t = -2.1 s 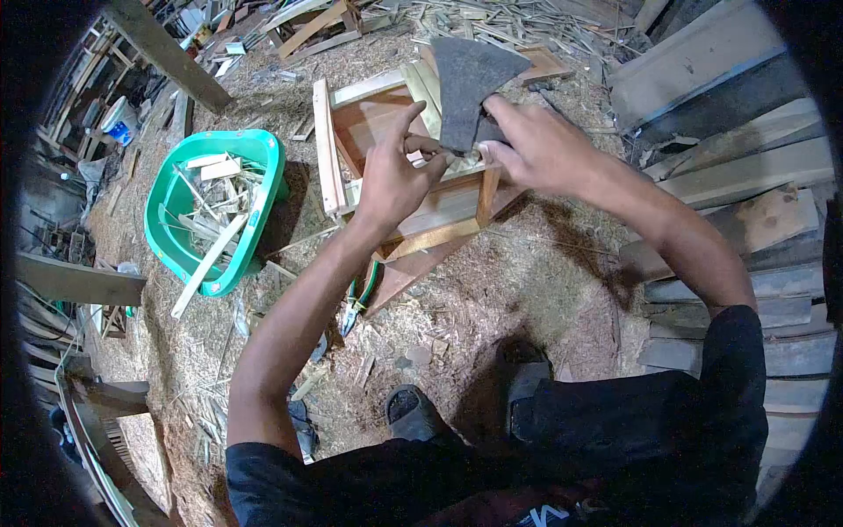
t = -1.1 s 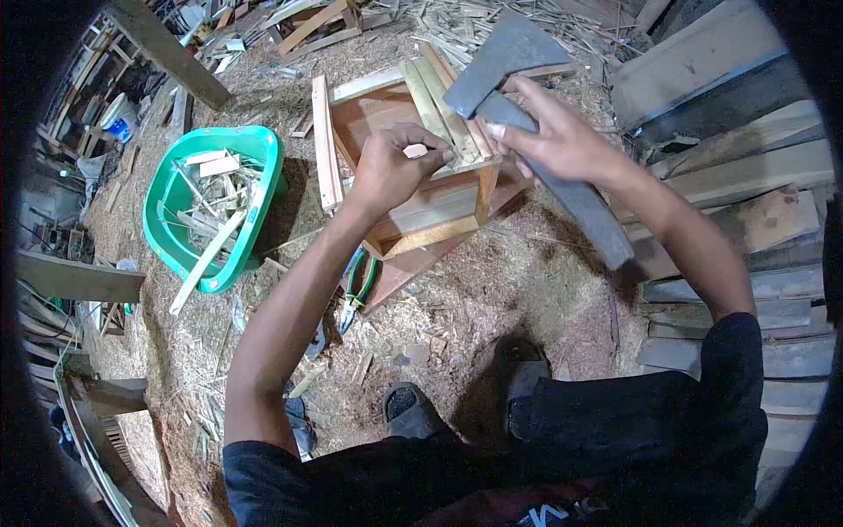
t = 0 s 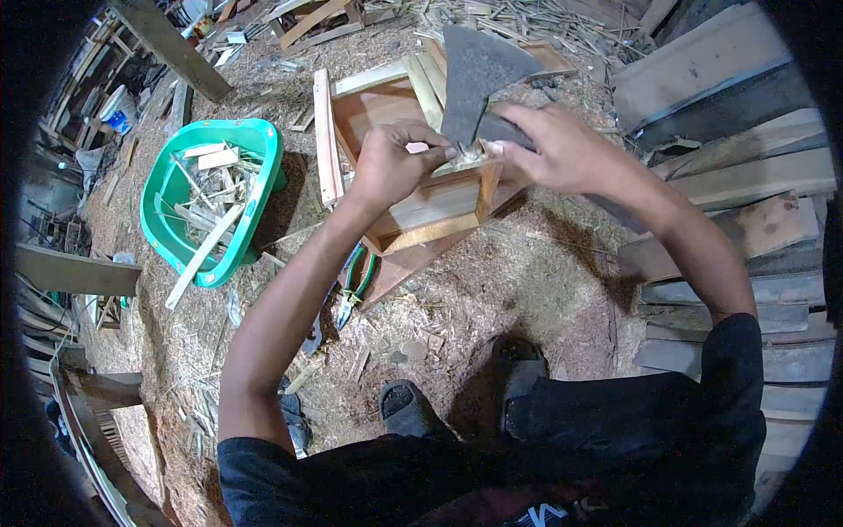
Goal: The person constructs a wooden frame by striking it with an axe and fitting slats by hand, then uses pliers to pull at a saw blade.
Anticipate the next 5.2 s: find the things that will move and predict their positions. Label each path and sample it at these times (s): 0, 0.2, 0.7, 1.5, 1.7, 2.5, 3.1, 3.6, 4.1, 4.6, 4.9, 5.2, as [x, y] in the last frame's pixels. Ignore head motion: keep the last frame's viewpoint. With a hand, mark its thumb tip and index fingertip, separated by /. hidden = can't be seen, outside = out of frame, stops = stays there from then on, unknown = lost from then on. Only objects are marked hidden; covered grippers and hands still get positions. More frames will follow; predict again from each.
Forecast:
axe with dark handle: [477, 84] [482, 61] [483, 72] [483, 66] [478, 86] [483, 80] [477, 99] [483, 83] [487, 65] [478, 96] [482, 84] [491, 54]
left hand: [452, 154]/[446, 150] [450, 153]/[446, 148] [453, 155]/[451, 144] [451, 161]/[452, 147] [450, 162]/[451, 149] [452, 162]/[450, 149] [451, 162]/[450, 148] [455, 162]/[452, 149] [453, 162]/[451, 147] [454, 161]/[451, 147] [455, 161]/[452, 139] [455, 164]/[453, 133]
right hand: [501, 144]/[500, 125] [498, 128]/[493, 96] [495, 135]/[494, 109] [499, 135]/[496, 106] [505, 145]/[497, 113] [505, 145]/[499, 113] [500, 147]/[497, 114] [500, 143]/[493, 110] [505, 122]/[497, 96] [503, 153]/[497, 123] [499, 140]/[495, 113] [506, 117]/[500, 92]

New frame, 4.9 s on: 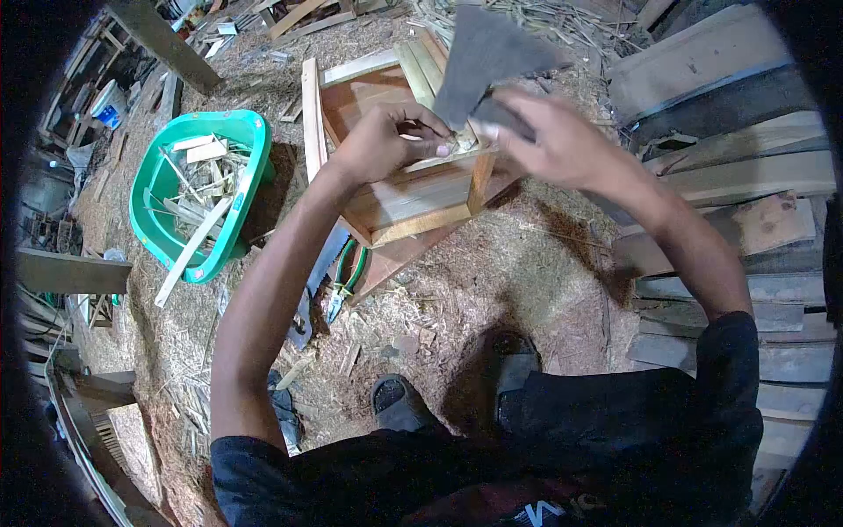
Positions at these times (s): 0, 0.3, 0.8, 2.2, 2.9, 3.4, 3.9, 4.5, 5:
axe with dark handle: [477, 71] [487, 40] [466, 86] outside [481, 82] [482, 83] [486, 63] [452, 66] [455, 125]
wooden frame with slats: [403, 148] [404, 148] [402, 147] [394, 126] [402, 137] stops
left hand: [447, 152]/[444, 129] [447, 154]/[445, 122] [443, 155]/[442, 122] [440, 112]/[431, 131] [433, 114]/[436, 123] [437, 113]/[438, 121] stops
right hand: [494, 130]/[490, 102] [501, 106]/[495, 80] [490, 145]/[483, 114] [459, 26]/[458, 14] [498, 137]/[506, 128] [504, 136]/[510, 126] [505, 120]/[518, 110] [483, 123]/[488, 100] [500, 142]/[491, 120]

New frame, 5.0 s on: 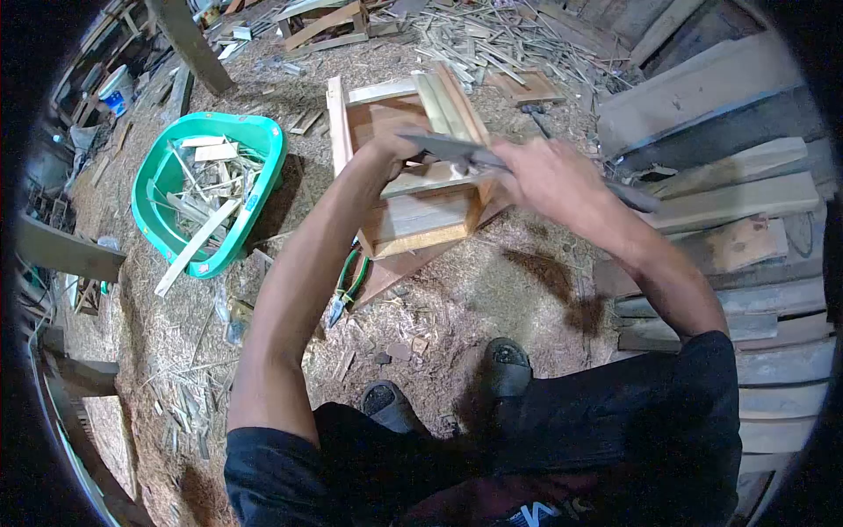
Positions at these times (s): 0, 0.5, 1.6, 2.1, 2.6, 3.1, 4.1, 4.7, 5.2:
axe with dark handle: [469, 153] [478, 156] [487, 88] [470, 124] [482, 92] [499, 66] [480, 117] [480, 117] [485, 92]
right hand: [505, 170]/[498, 152] [509, 174]/[517, 165] [496, 142]/[505, 134] [496, 163]/[510, 158] [507, 142]/[515, 135] [503, 116]/[512, 114] [495, 151]/[505, 140] [497, 159]/[506, 152] [500, 144]/[507, 126]

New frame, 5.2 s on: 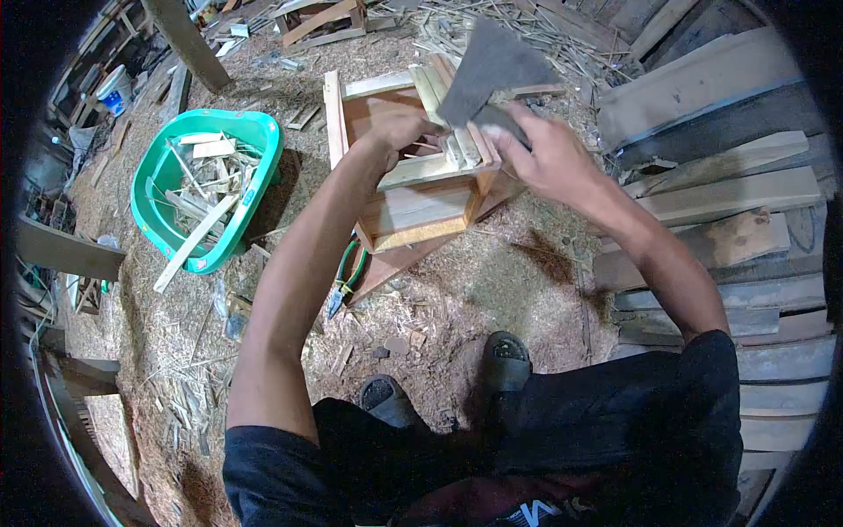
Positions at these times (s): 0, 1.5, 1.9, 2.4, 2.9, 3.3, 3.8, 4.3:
axe with dark handle: [479, 82] [508, 260] stops
wooden frame with slats: [411, 153] [406, 127] [380, 98] [404, 184] [454, 168] [461, 133] stops
left hand: [442, 131]/[448, 133] [368, 44]/[403, 23] outside [318, 81]/[354, 111] [381, 121]/[400, 142] [385, 92]/[422, 102] [369, 78]/[431, 98] [367, 93]/[402, 100]
right hand: [494, 133]/[501, 116] [503, 212]/[511, 206] [479, 60]/[466, 80] [461, 115]/[467, 92] [465, 91]/[457, 51] [526, 94]/[511, 115] [529, 91]/[516, 118] [543, 92]/[511, 117]

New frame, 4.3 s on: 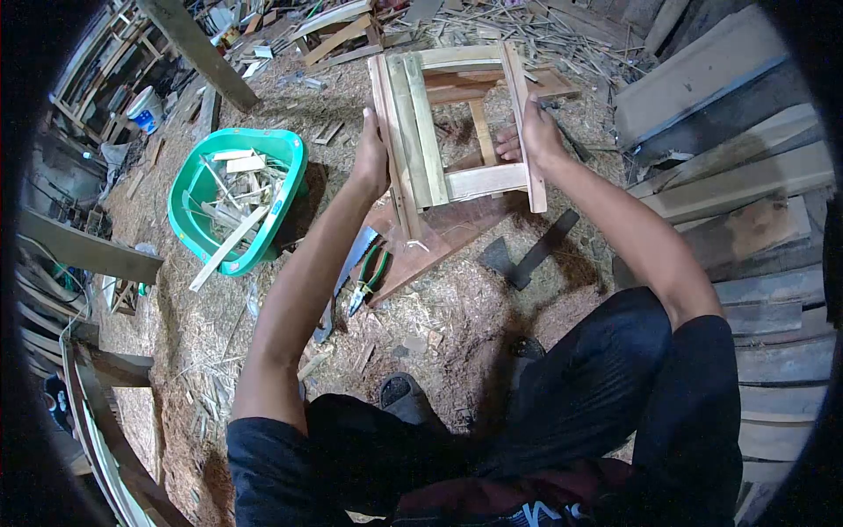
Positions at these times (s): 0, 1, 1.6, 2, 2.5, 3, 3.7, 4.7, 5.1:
wooden frame with slats: [454, 137] [426, 138] [435, 125] [445, 124] [441, 124] [414, 123] [417, 121] [465, 124] [468, 143]
left hand: [369, 110]/[405, 113] [341, 122]/[365, 125] [335, 126]/[361, 140] [346, 112]/[371, 132] [340, 117]/[370, 131] [321, 126]/[343, 142] [320, 129]/[343, 148] [381, 107]/[395, 126] [384, 138]/[393, 157]
right hand: [533, 92]/[509, 120] [470, 93]/[471, 127] [457, 81]/[467, 88] [476, 81]/[489, 86] [468, 81]/[480, 91] [423, 106]/[437, 108] [428, 106]/[445, 97] [502, 107]/[528, 86] [420, 138]/[425, 139]

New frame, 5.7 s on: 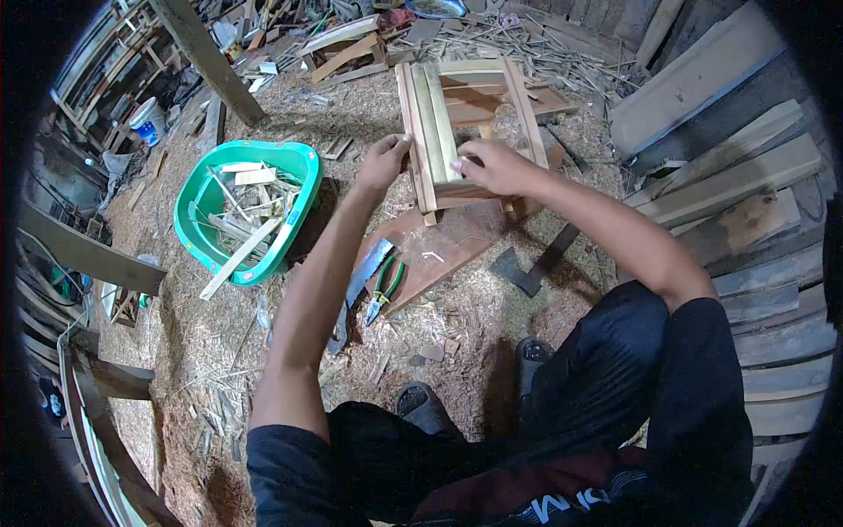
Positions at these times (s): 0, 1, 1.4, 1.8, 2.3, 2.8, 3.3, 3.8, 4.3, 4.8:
wooden frame with slats: [474, 137] [456, 141] stops
hand saw: [354, 290] [354, 290] [354, 290] [354, 290] [354, 290] [354, 290] [354, 290] [344, 298] [350, 275] [410, 238]
left hand: [409, 136]/[418, 145] [383, 180]/[390, 186] [349, 296]/[339, 282] [348, 318]/[336, 303] [287, 350]/[277, 342] [284, 350]/[276, 343] [274, 348]/[267, 342] [352, 330]/[324, 307] [350, 306]/[363, 297] [407, 277]/[430, 258]
right hand: [454, 166]/[460, 158] [446, 181]/[432, 165] [433, 289]/[430, 285] [388, 309]/[391, 302] [277, 326]/[275, 324] [281, 330]/[280, 332] [267, 328]/[267, 323] [333, 263]/[339, 261] [398, 267]/[405, 266] [403, 168]/[404, 174]

